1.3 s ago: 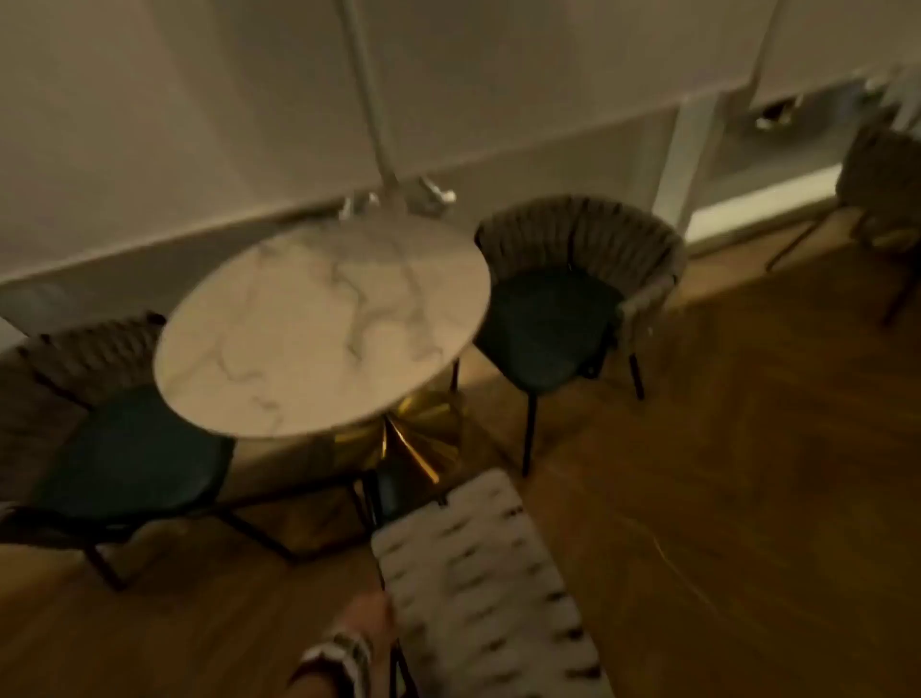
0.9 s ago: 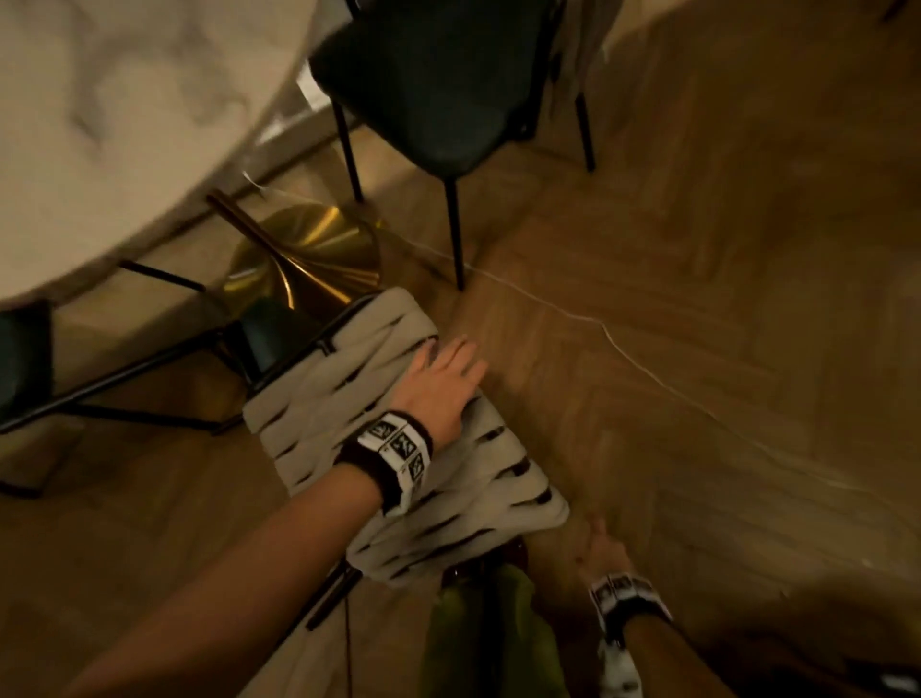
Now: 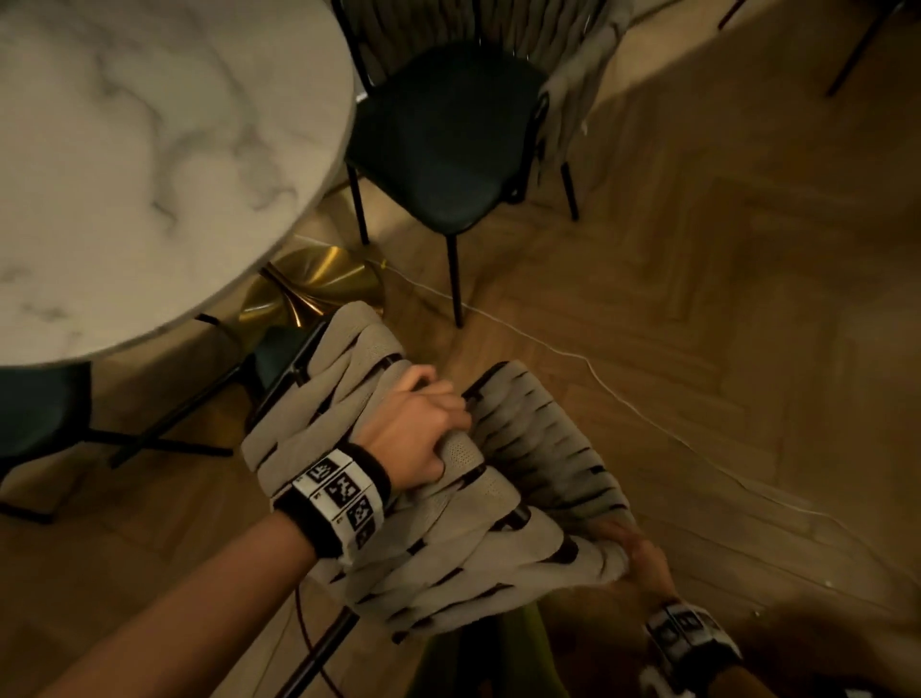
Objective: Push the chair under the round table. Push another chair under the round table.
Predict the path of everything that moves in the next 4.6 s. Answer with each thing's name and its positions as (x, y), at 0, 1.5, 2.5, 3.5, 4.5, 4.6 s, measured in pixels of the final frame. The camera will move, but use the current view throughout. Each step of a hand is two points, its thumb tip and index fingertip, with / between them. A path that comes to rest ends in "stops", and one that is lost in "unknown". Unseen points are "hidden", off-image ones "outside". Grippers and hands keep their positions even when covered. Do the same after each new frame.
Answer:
woven grey chair with green seat: (417, 482) (353, 500) (323, 451) (285, 385) stops
woven grey chair with green seat: (40, 417) (40, 417) (40, 417) (40, 417) outside outside
left hand: (433, 465)/(461, 447) (59, 680)/(86, 624) (82, 619)/(12, 609) outside outside outside
right hand: (584, 584)/(576, 552) outside (437, 443)/(456, 420) (206, 551)/(196, 508) outside outside

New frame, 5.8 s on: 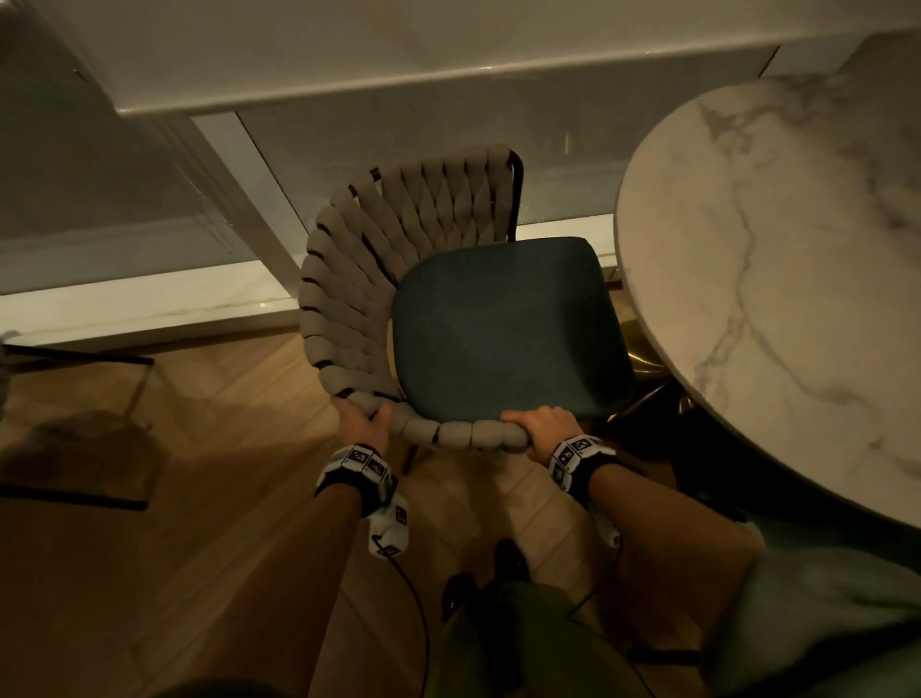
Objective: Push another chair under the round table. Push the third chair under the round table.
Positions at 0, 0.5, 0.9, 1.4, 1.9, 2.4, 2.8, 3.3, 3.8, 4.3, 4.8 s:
woven grey chair with green seat: (468, 309) (473, 319) (476, 323) (487, 329) stops
left hand: (387, 400)/(338, 391) (394, 411)/(343, 403) (420, 460)/(367, 420) (542, 624)/(564, 564) unknown
right hand: (511, 441)/(495, 419) (521, 445)/(505, 432) (550, 482)/(527, 423) outside unknown

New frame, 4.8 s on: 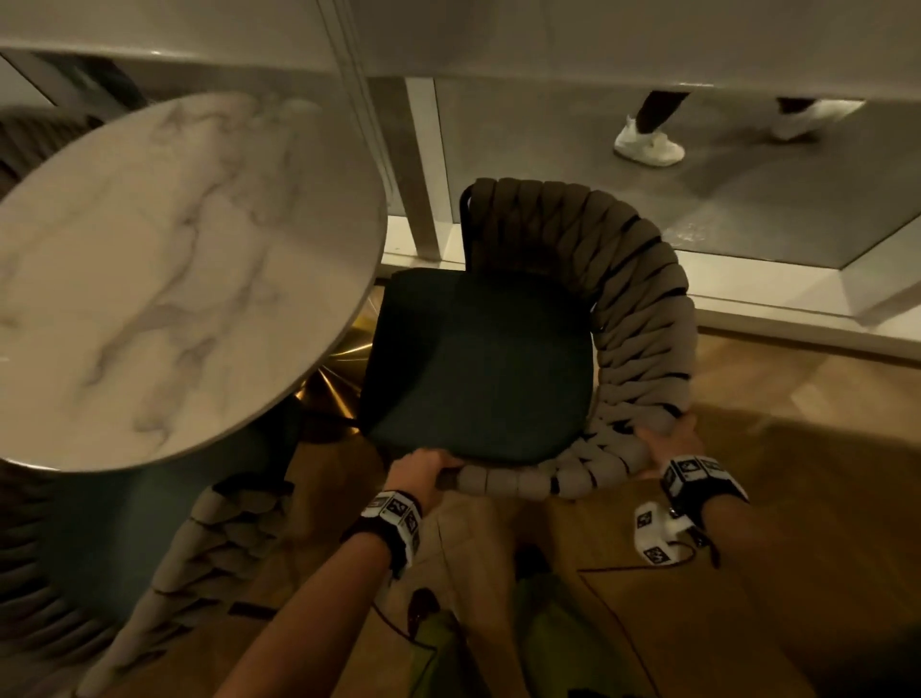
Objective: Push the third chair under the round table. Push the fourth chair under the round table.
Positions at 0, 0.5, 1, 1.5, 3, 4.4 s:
woven grey chair with green seat: (122, 554) (122, 554) (122, 554) (122, 554) (90, 564) (60, 572)
woven grey chair with green seat: (525, 353) (503, 328) (501, 347) (497, 354) (195, 422) (195, 422)
left hand: (441, 480)/(465, 457) (417, 448)/(429, 422) (405, 479)/(420, 446) (403, 490)/(414, 444) outside outside
right hand: (632, 430)/(680, 409) (597, 407)/(643, 387) (584, 432)/(636, 414) (584, 436)/(630, 418) (137, 623)/(191, 596) (92, 667)/(150, 649)

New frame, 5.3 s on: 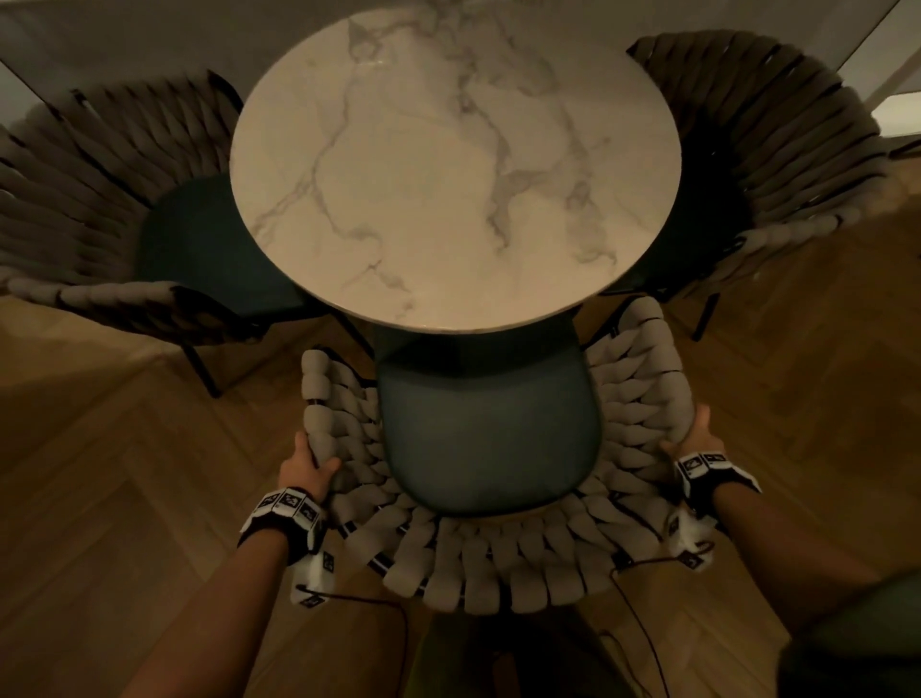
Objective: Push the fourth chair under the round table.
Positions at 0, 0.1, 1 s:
left hand: (336, 459)/(301, 431) (332, 458)/(297, 430) (316, 454)/(290, 429)
right hand: (659, 444)/(691, 408) (656, 448)/(687, 412) (638, 458)/(674, 422)

